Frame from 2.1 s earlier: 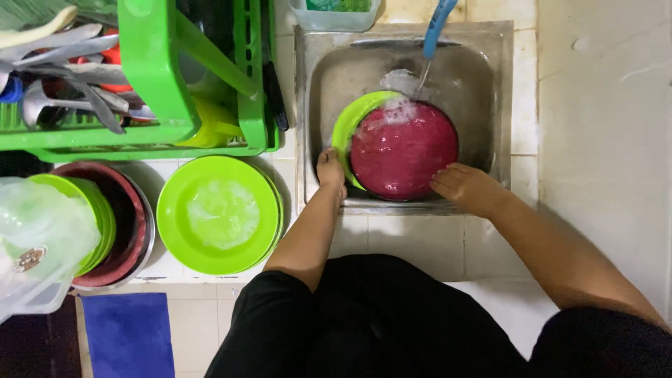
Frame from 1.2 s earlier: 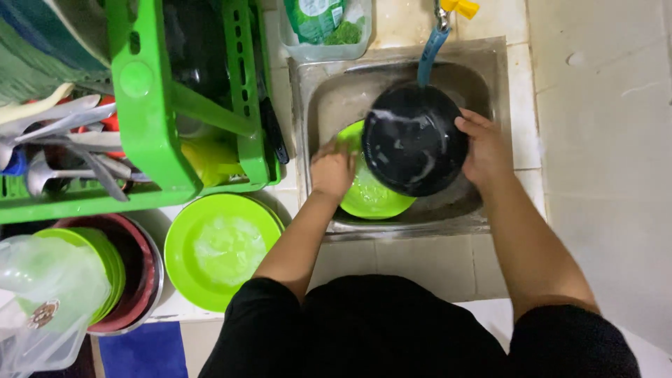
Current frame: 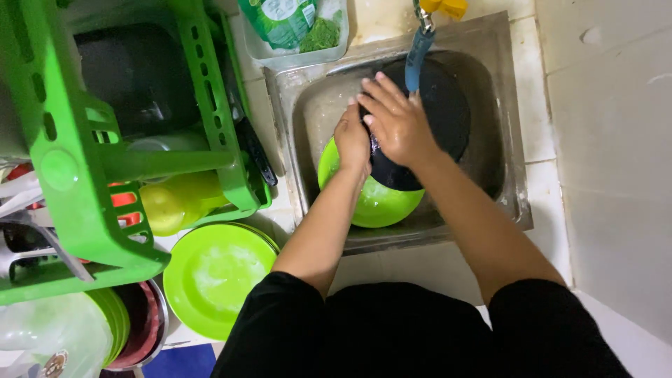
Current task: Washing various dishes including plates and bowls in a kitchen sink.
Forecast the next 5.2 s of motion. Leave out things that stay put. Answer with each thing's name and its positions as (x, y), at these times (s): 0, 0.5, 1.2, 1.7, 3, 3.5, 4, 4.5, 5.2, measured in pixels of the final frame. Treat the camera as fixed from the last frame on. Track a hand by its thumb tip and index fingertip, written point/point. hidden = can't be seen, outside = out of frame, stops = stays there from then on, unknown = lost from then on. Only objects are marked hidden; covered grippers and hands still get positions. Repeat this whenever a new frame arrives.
red and black plate: (417, 124) (412, 124) (404, 104) (408, 120) (425, 124) (419, 117) (423, 123) (415, 123) (433, 130)
left hand: (352, 100)/(372, 105) (341, 97)/(369, 105) (336, 98)/(355, 102) (341, 105)/(358, 112) (377, 107)/(383, 95) (354, 109)/(376, 106) (356, 109)/(376, 103) (350, 108)/(375, 105) (364, 104)/(393, 109)
right hand: (374, 116)/(368, 92) (405, 73)/(413, 57) (369, 154)/(364, 127) (388, 86)/(418, 52) (447, 148)/(452, 139) (374, 157)/(371, 148) (405, 112)/(420, 84) (437, 163)/(433, 156) (408, 205)/(388, 169)

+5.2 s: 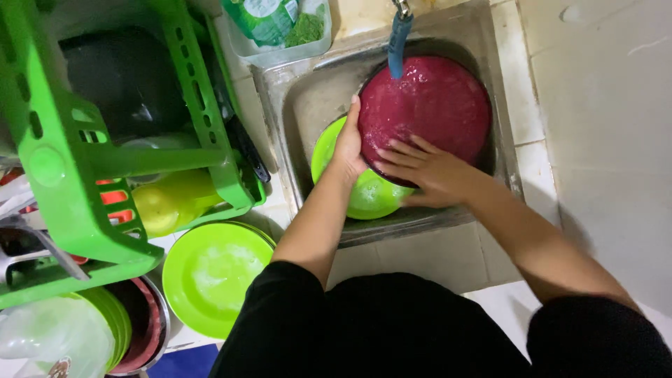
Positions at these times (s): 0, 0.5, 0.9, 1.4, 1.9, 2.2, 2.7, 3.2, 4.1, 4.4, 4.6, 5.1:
red and black plate: (423, 121) (454, 118) (413, 111) (409, 115) (404, 104) (382, 101) (390, 107) (446, 108) (411, 133) (407, 147) (411, 172) (435, 191)
left hand: (353, 98)/(383, 102) (374, 99)/(387, 108) (351, 101)/(373, 106) (346, 96)/(377, 103) (339, 98)/(365, 100) (316, 101)/(350, 96) (319, 101)/(349, 99) (370, 82)/(388, 90) (354, 116)/(356, 92) (347, 122)/(352, 106) (356, 128)/(369, 119) (339, 115)/(328, 94)
right hand: (403, 197)/(380, 162) (501, 115)/(502, 92) (429, 66)/(440, 48) (378, 87)/(380, 59) (360, 137)/(353, 110) (406, 139)/(414, 103) (360, 101)/(360, 62) (463, 99)/(493, 86) (362, 130)/(359, 98) (385, 225)/(366, 178) (406, 236)/(384, 191) (457, 208)/(452, 153)

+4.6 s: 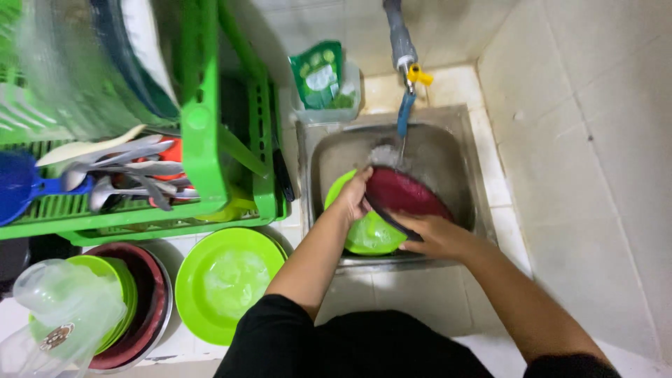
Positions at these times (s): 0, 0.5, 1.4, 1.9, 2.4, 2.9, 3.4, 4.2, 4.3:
red and black plate: (410, 204) (435, 176) hidden hidden hidden hidden hidden hidden hidden
lime green plastic plate: (366, 215) (366, 215) (366, 215) (366, 215) (366, 215) (366, 215) (378, 183) stops
left hand: (369, 167)/(379, 164) (366, 142)/(358, 131) outside outside (356, 10)/outside (358, 198)/(338, 182) (343, 188)/(336, 181) (337, 204)/(328, 184) (339, 202)/(328, 181)
right hand: (403, 250)/(389, 210) (449, 185)/(447, 152) unknown

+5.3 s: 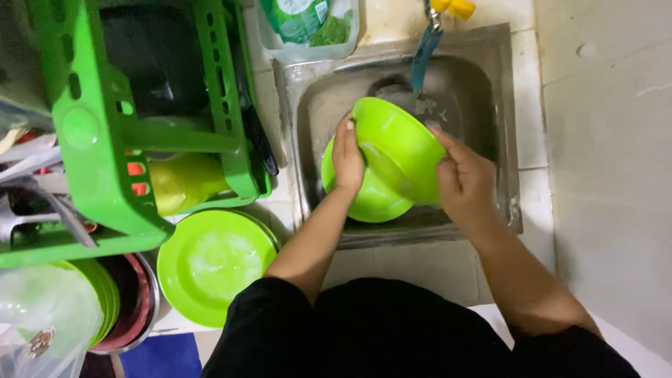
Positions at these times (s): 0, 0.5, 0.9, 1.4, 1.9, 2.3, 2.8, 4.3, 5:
lime green plastic plate: (401, 150) (397, 115) (414, 109) (413, 120) (414, 115) (415, 113) (404, 104) (409, 115) (404, 106)
left hand: (349, 125)/(352, 113) (445, 111)/(439, 77) (457, 108)/(453, 69) (374, 92)/(389, 101) (362, 82)/(382, 90) (361, 78)/(383, 95) (344, 87)/(364, 87) (357, 90)/(374, 92) (338, 93)/(358, 94)
right hand: (448, 159)/(434, 131) (461, 108)/(448, 96) (468, 104)/(457, 91) (458, 85)/(455, 78) (401, 91)/(405, 69) (390, 112)/(383, 91) (401, 158)/(404, 133) (382, 107)/(377, 85) (436, 122)/(453, 90)

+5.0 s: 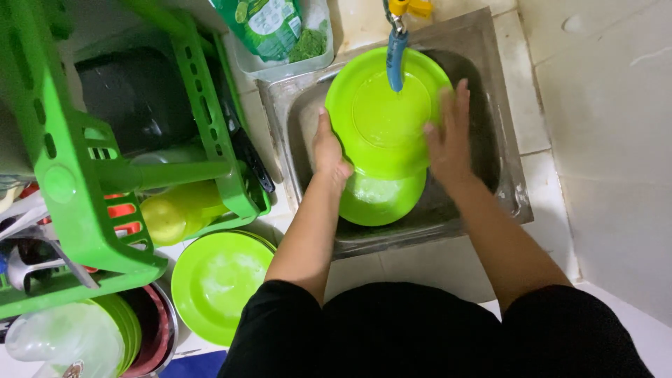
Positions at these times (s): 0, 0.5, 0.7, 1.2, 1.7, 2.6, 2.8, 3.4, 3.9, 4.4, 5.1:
lime green plastic plate: (390, 112) (443, 138) (448, 135) (413, 134) (410, 130) (425, 129) (413, 132) (406, 126) (410, 127) (415, 132) (416, 129)
left hand: (322, 109)/(343, 106) (385, 90)/(416, 98) (395, 102)/(412, 109) (373, 143)/(372, 111) (358, 143)/(362, 114) (390, 129)/(390, 90) (364, 110)/(348, 95) (341, 114)/(359, 114) (343, 117)/(359, 119) stops
right hand: (423, 125)/(435, 91) (457, 112)/(465, 93) (424, 162)/(425, 145) (400, 114)/(428, 75) (430, 88)/(437, 67) (469, 128)/(465, 122) (453, 129)/(449, 123) (384, 180)/(370, 150) (370, 160)/(363, 124) (365, 141)/(362, 101) (366, 168)/(356, 126)

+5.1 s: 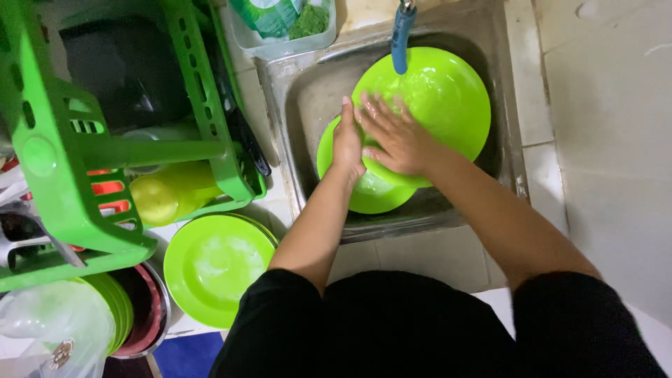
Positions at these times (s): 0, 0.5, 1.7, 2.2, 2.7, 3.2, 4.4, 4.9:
lime green plastic plate: (420, 117) (439, 137) (428, 109) (394, 96) (400, 100) (392, 92) (439, 105) (453, 119)
left hand: (346, 99)/(366, 103) (382, 88)/(397, 90) (407, 83)/(393, 50) (334, 73)/(361, 75) (336, 70)/(369, 82) (330, 77)/(357, 77) (362, 82)/(378, 93) (389, 84)/(413, 100)
right hand: (366, 155)/(358, 111) (475, 156)/(472, 143) (491, 87)/(473, 83) (398, 74)/(412, 34) (381, 87)/(369, 69) (384, 147)/(378, 125) (481, 67)/(526, 38) (451, 161)/(474, 138)

